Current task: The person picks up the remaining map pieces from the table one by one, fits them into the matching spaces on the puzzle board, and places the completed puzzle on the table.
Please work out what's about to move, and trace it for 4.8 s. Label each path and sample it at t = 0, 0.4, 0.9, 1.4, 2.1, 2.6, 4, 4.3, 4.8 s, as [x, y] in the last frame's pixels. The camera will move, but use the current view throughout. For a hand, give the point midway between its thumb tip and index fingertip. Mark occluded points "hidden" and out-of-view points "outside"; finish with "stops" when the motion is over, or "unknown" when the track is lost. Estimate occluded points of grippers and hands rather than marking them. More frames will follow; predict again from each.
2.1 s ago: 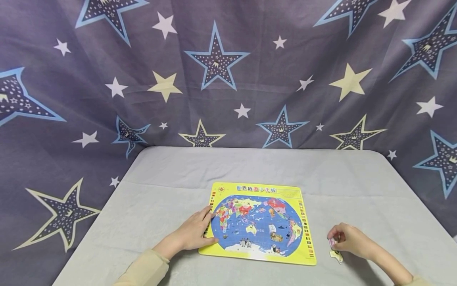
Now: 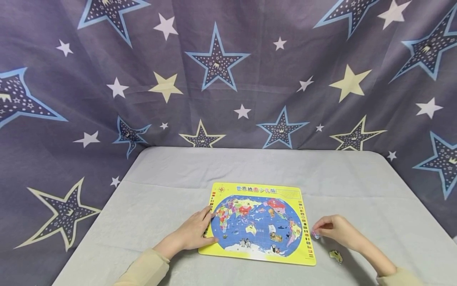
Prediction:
small purple and blue map piece: [316, 235] [305, 232] [287, 228] [274, 225] [260, 225] [247, 226] [226, 228] stops
right hand: [308, 231] [297, 228] [281, 225] [269, 222] [254, 222] [242, 224] [223, 224] stops

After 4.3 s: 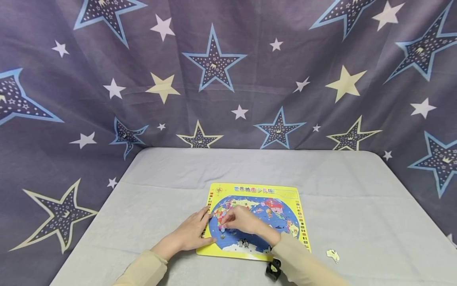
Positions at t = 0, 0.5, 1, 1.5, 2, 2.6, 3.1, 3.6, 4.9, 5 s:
right hand: [218, 225] [217, 225] [218, 226] [217, 226] [217, 226] [219, 226] [227, 227] [237, 225] [267, 226] [269, 227]

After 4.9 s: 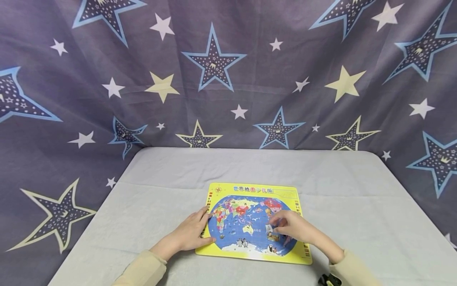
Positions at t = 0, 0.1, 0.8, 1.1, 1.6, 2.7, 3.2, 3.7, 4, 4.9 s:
pale yellow Australia map piece: [332, 255] [332, 255] [332, 255] [332, 255] [332, 255] [331, 252] [331, 253] [330, 253] [330, 253] [325, 247]
right hand: [266, 226] [268, 226] [281, 228] [290, 231] [302, 238] [321, 252] [323, 254] [322, 255] [322, 255] [316, 248]

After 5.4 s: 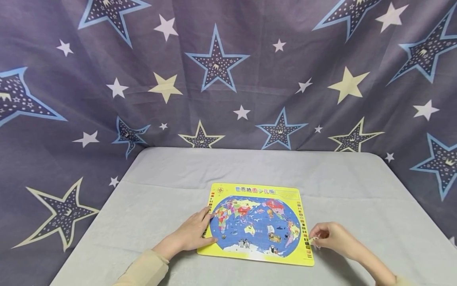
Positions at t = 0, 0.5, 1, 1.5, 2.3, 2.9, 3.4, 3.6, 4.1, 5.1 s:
pale yellow Australia map piece: [314, 241] [299, 234] [288, 230] [275, 226] [261, 224] [253, 225] [250, 226] stops
right hand: [305, 241] [292, 234] [281, 228] [270, 223] [255, 221] [248, 223] [244, 224] [244, 224] [243, 225] [243, 228]

